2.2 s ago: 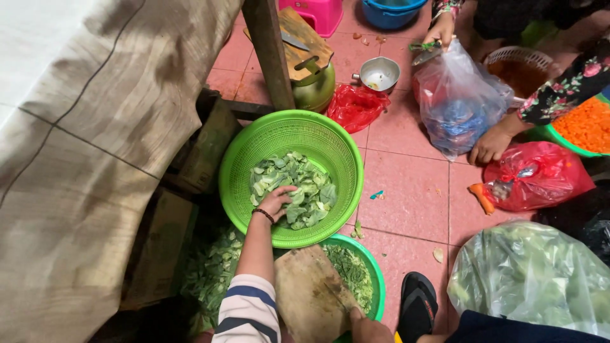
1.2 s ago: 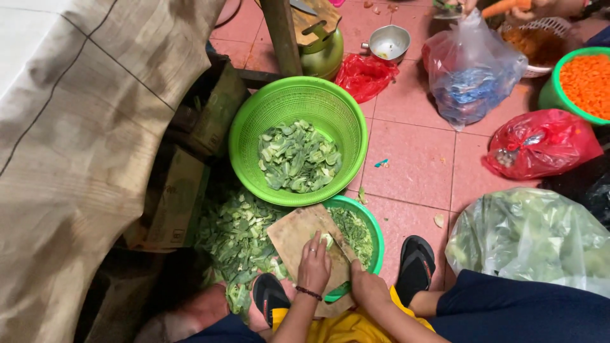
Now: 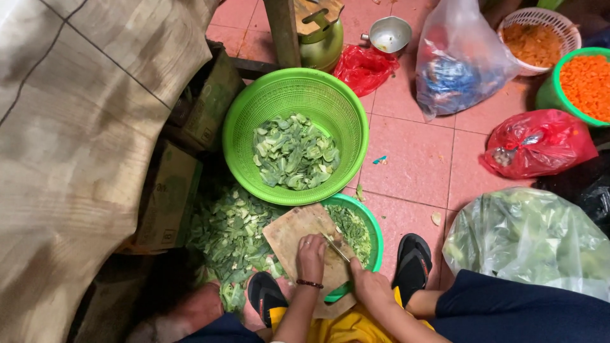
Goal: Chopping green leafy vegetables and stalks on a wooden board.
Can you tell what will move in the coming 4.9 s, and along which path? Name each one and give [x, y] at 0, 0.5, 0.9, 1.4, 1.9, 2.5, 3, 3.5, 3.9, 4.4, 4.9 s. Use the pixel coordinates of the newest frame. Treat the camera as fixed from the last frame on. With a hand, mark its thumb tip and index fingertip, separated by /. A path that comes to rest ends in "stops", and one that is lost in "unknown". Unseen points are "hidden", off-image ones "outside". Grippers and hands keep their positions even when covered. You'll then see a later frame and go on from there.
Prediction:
red-handled kitchen knife: [341, 252] [339, 253] [341, 242] [337, 246] [339, 251] [336, 249] [331, 245] [330, 242] [342, 258] stops
right hand: [361, 274]/[358, 268] [358, 272]/[355, 267] [359, 264]/[355, 254] [357, 266]/[353, 257] [358, 271]/[355, 265] [355, 269]/[352, 261] [350, 266]/[346, 256] [349, 264]/[345, 254] [361, 280]/[359, 273] [363, 282]/[358, 271] [361, 279]/[357, 267]

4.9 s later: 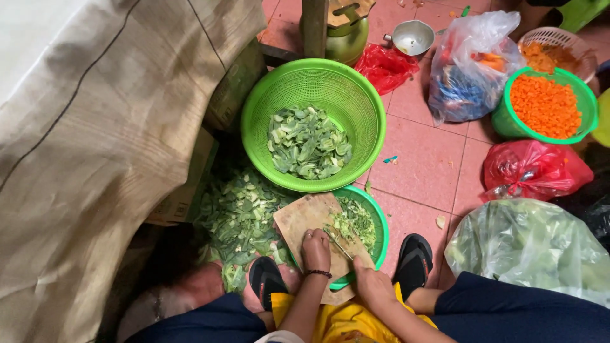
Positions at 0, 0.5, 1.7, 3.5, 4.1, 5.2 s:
red-handled kitchen knife: [344, 252] [341, 251] [330, 252] [329, 260] [336, 244] [369, 232]
small bunch of green leaves and stalks: [326, 234] [323, 233] [338, 227] hidden hidden hidden
handful of broad green leaves: hidden hidden hidden [336, 114] [355, 99] [329, 230]
left hand: [325, 236]/[325, 236] [321, 237]/[320, 237] [296, 234]/[281, 221] [323, 154]/[320, 139] [315, 144]/[324, 125] [277, 229]/[274, 223]
right hand: [363, 274]/[359, 263] [360, 271]/[358, 264] [349, 272]/[347, 264] [347, 272]/[341, 259] [356, 260]/[352, 251] [383, 255]/[384, 245]

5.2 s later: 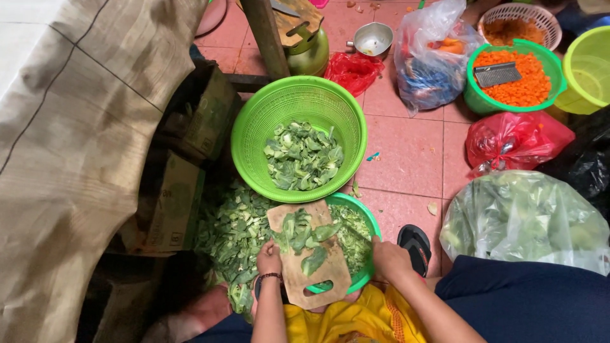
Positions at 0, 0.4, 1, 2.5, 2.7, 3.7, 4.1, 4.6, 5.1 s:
red-handled kitchen knife: [362, 235] [355, 245] [361, 239] [319, 214] [315, 220] [318, 242] [335, 224] [334, 234] [342, 223]
wooden cutting board: [310, 252] [282, 258] [308, 257] [314, 260] stops
handful of broad green leaves: [305, 237] [305, 237] [305, 237] [292, 267] [294, 265] [311, 273] [313, 254] [315, 267] [327, 266]
left hand: [277, 246]/[274, 241] [250, 250]/[248, 245] [276, 250]/[272, 248] [317, 243]/[316, 237] [319, 243]/[313, 235] [322, 256]/[317, 254] [312, 243]/[313, 240] [323, 246]/[321, 239] [330, 252]/[328, 245]
right hand: [379, 256]/[379, 246] [372, 257]/[368, 252] [383, 253]/[379, 246] [323, 247]/[324, 229] [325, 247]/[323, 231] [336, 275]/[327, 253] [349, 253]/[354, 244] [342, 264]/[338, 257] [341, 253]/[338, 237]

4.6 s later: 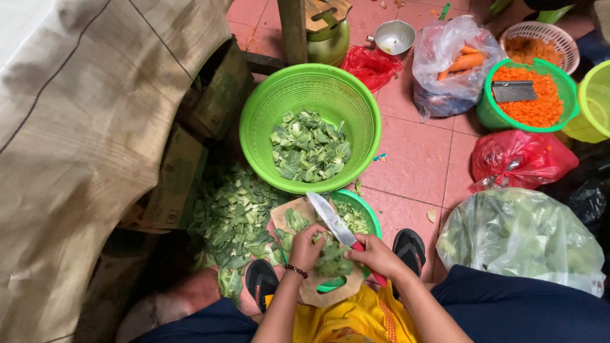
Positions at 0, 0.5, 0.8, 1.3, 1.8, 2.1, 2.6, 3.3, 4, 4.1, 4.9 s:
red-handled kitchen knife: [338, 227] [348, 216] [351, 215] [347, 216] [346, 219] [346, 216] [350, 216] [344, 217] [347, 217] [349, 216] [353, 218]
left hand: [325, 238]/[323, 231] [330, 244]/[329, 237] [315, 221]/[320, 215] [338, 236]/[339, 234] [304, 221]/[291, 216] [316, 225]/[316, 222] [312, 228]/[318, 227] [330, 235]/[329, 234] [323, 229]/[319, 218] [325, 234]/[325, 222] [286, 240]/[294, 236]
right hand: [344, 258]/[341, 250] [344, 246]/[343, 230] [345, 246]/[346, 232] [344, 245]/[344, 235] [346, 249]/[347, 243] [344, 248]/[343, 236] [347, 243]/[345, 238] [341, 246]/[339, 234] [341, 244]/[338, 237] [341, 242]/[339, 236] [350, 243]/[347, 238]

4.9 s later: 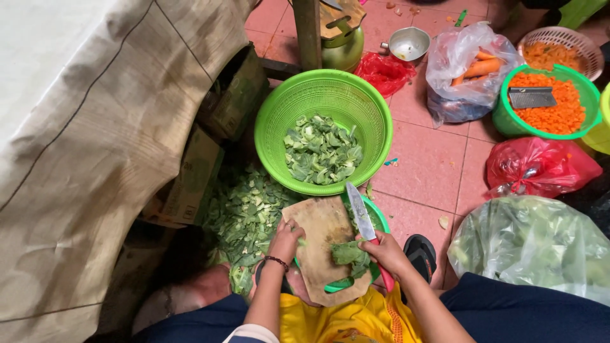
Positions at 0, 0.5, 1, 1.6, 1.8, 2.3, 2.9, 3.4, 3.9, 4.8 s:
red-handled kitchen knife: [363, 221] [353, 223] [352, 229] [350, 230] [347, 220] [359, 226] [350, 245] [349, 237] [339, 232] [342, 242]
handful of broad green leaves: [350, 256] [339, 260] [341, 268] [329, 253] [335, 245] [332, 230] [331, 233] [331, 231] [330, 229] [324, 232]
left hand: [296, 242]/[304, 238] [323, 231]/[325, 223] [337, 252]/[336, 248] [325, 234]/[332, 230] [337, 240]/[336, 229] [330, 235]/[329, 218] [333, 232]/[332, 224] [332, 232]/[331, 226] [331, 231]/[330, 224] [328, 233]/[324, 229]
right hand: [359, 245]/[357, 240] [348, 250]/[347, 244] [347, 254]/[345, 249] [340, 248]/[341, 243] [341, 238]/[342, 232] [367, 249]/[371, 243] [366, 269]/[365, 263] [363, 262]/[363, 258] [357, 256]/[357, 252] [362, 267]/[361, 260]

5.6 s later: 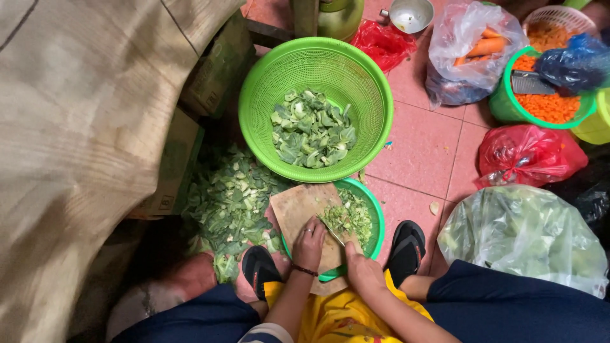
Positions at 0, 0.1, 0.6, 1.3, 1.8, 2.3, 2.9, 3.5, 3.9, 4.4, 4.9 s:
right hand: [355, 259]/[352, 250] [349, 254]/[346, 244] [355, 258]/[353, 252] [356, 257]/[355, 249] [359, 261]/[358, 255] [360, 260]/[358, 251] [354, 252]/[351, 244] [361, 259]/[356, 247] [361, 262]/[357, 251] [363, 268]/[362, 255] [349, 255]/[347, 248]

